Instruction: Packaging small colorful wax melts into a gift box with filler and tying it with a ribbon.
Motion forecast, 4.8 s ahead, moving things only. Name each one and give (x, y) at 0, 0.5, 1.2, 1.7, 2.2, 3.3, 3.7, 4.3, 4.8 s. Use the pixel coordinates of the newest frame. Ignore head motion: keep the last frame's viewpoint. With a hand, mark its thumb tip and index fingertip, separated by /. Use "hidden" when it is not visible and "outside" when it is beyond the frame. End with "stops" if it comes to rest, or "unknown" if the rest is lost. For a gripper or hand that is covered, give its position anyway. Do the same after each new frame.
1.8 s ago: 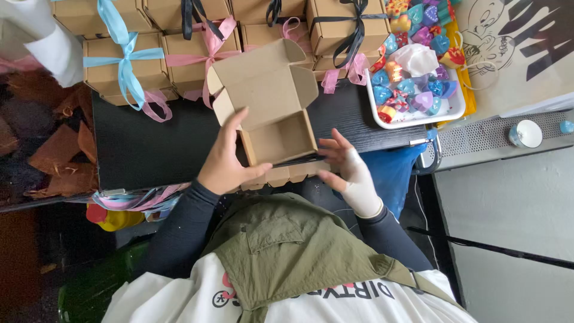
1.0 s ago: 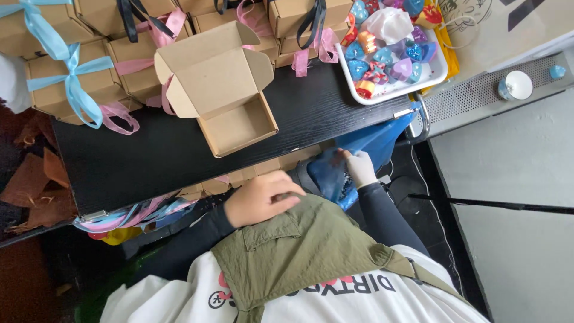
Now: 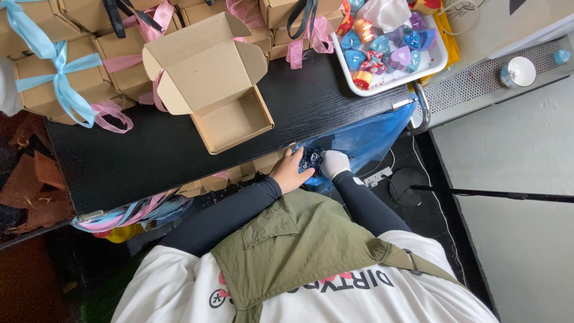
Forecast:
clump of blue and white shredded paper filler: (313, 159) (323, 160) (320, 164) (332, 158) (326, 164) (278, 169) (252, 194) (232, 164) (208, 129)
blue plastic bag: (355, 144) (359, 144) (359, 142) (365, 140) (359, 143) (340, 158) stops
left hand: (312, 171)/(301, 146) (315, 172)/(313, 152) (306, 167)/(309, 157) (319, 177)/(325, 157) (317, 166)/(315, 162) (269, 133)/(294, 134) (249, 140)/(269, 121) (191, 133)/(228, 97) (216, 133)/(220, 81)
right hand: (324, 161)/(323, 159) (322, 164)/(317, 149) (318, 180)/(319, 149) (348, 156)/(334, 150) (340, 166)/(333, 157) (273, 161)/(263, 131) (233, 191)/(214, 162) (241, 224)/(233, 152) (254, 140)/(260, 125)

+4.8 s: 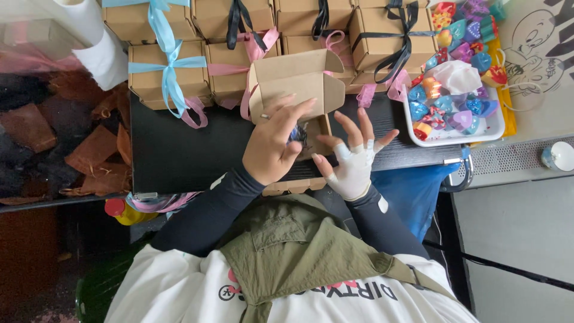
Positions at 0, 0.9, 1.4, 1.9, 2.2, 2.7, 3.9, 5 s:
open cardboard gift box: (296, 99) (293, 124) (289, 122) (288, 119) (288, 120) (286, 124) (292, 125) (298, 126)
clump of blue and white shredded paper filler: (297, 136) (290, 153) (286, 150) (292, 149) (290, 148) (288, 150) (288, 154) (302, 151)
white wiping tissue: (455, 77) (455, 77) (455, 77) (455, 77) (455, 77) (455, 77) (455, 77) (513, 77)
left hand: (309, 142)/(315, 97) (282, 194)/(268, 168) (289, 185)/(276, 159) (292, 180)/(285, 149) (284, 178)/(266, 157) (285, 181)/(276, 171) (281, 180)/(273, 173) (282, 175)/(275, 154)
right hand: (312, 154)/(321, 141) (305, 204)/(311, 163) (286, 190)/(295, 159) (295, 181)/(298, 150) (300, 176)/(315, 159) (304, 181)/(312, 156) (293, 180)/(298, 145) (516, 66)/(529, 71)

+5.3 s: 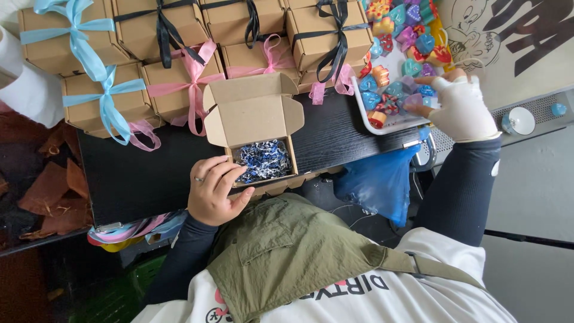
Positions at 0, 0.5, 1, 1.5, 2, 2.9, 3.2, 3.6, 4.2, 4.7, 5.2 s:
white wiping tissue: (422, 90) (369, 147) (312, 209) (323, 181) (311, 176) (342, 165) (442, 72) (404, 99) (313, 163) (309, 191) (288, 213)
purple heart wax melt: (413, 102) (418, 102) (304, 185) (294, 186) (283, 191) (289, 193) (288, 195) (286, 189) (293, 186) (288, 194) (279, 194)
left hand: (253, 186)/(242, 168) (249, 187)/(241, 175) (307, 204)/(309, 167) (286, 201)/(293, 155) (287, 206)/(277, 145) (295, 207)/(288, 155) (293, 211)/(294, 174) (291, 202)/(290, 175) (295, 197)/(288, 174) (296, 202)/(279, 176) (292, 206)/(285, 176)
right hand: (410, 103)/(422, 78) (418, 110)/(416, 96) (315, 163)/(290, 172) (326, 202)/(320, 166) (298, 226)/(291, 190) (344, 187)/(352, 174) (419, 78)/(420, 69) (422, 77)/(431, 72) (314, 177)/(331, 140) (298, 203)/(302, 185) (308, 221)/(295, 203)

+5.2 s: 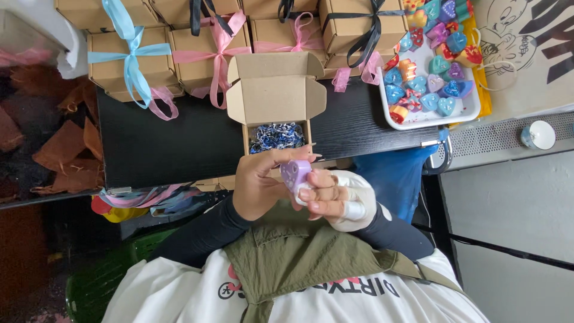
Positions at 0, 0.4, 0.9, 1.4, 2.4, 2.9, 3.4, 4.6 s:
white wiping tissue: (303, 193) (317, 179) (324, 195) (410, 120) (412, 130) (357, 149) (304, 167) (295, 167)
purple heart wax melt: (295, 173) (316, 177) (316, 179) (252, 150) (217, 144) (212, 143) stops
blue heart wax melt: (394, 94) (394, 94) (394, 94) (394, 94) (380, 119) (308, 218) (296, 179) (305, 175)
left hand: (307, 187)/(303, 156) (323, 197)/(322, 163) (310, 201)/(323, 164) (258, 166)/(254, 136) (226, 148)/(209, 127) (296, 213)/(317, 194) (286, 183)/(278, 129) (303, 185)/(295, 177)
right hand: (319, 205)/(308, 187) (353, 174)/(306, 143) (325, 188)/(297, 160) (380, 115)/(400, 134) (380, 129)/(400, 102) (326, 229)/(316, 195) (305, 187)/(297, 160) (326, 172)/(302, 144)

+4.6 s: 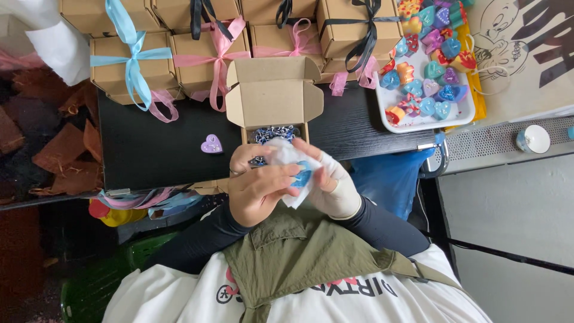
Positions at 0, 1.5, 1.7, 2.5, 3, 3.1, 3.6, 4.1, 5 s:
white wiping tissue: (291, 167) (420, 92) (422, 88) (386, 117) (344, 151) (338, 135) (310, 170) (333, 194) (311, 180)
blue heart wax melt: (300, 175) (175, 155) (185, 147) (170, 143) stops
red and orange flower wax melt: (404, 73) (409, 73) (411, 74) (334, 167) (292, 176) (291, 173) (281, 179) (278, 180) (268, 171)
left hand: (299, 185)/(291, 176) (186, 168)/(174, 141) (197, 161)/(186, 131) (268, 184)/(278, 150) (290, 194)/(303, 163) (292, 192)/(297, 159) (296, 185)/(281, 162) (281, 192)/(290, 168) (279, 197)/(279, 152)
right hand: (322, 172)/(299, 144) (407, 86)/(407, 56) (417, 97)/(414, 61) (347, 186)/(340, 169) (330, 191)/(338, 119) (336, 186)/(347, 109) (304, 184)/(315, 173) (349, 213)/(348, 197) (319, 174)/(313, 157)

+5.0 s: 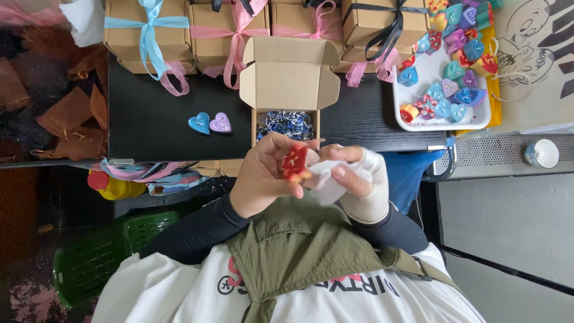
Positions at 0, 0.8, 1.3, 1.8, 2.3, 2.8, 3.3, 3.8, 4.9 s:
white wiping tissue: (330, 178) (321, 174) (345, 145) (330, 140) (336, 178) (342, 184) (348, 152) (294, 145) (271, 195)
red and orange flower wax melt: (296, 163) (298, 150) (306, 150) (305, 146) (300, 160) (309, 174) (299, 157) (263, 151) (223, 169)
left hand: (297, 191)/(299, 147) (282, 164)/(315, 140) (274, 150)/(319, 142) (314, 163)/(309, 134) (319, 174)/(300, 141) (324, 199)/(311, 167) (281, 168)/(308, 146) (247, 156)/(275, 146) (228, 202)/(231, 153)
right hand: (338, 173)/(334, 155) (334, 188)/(344, 150) (352, 159)/(358, 141) (327, 162)/(326, 137) (347, 160)/(326, 123) (339, 177)/(328, 142) (348, 177)/(380, 141) (303, 148)/(311, 115) (266, 184)/(273, 173)

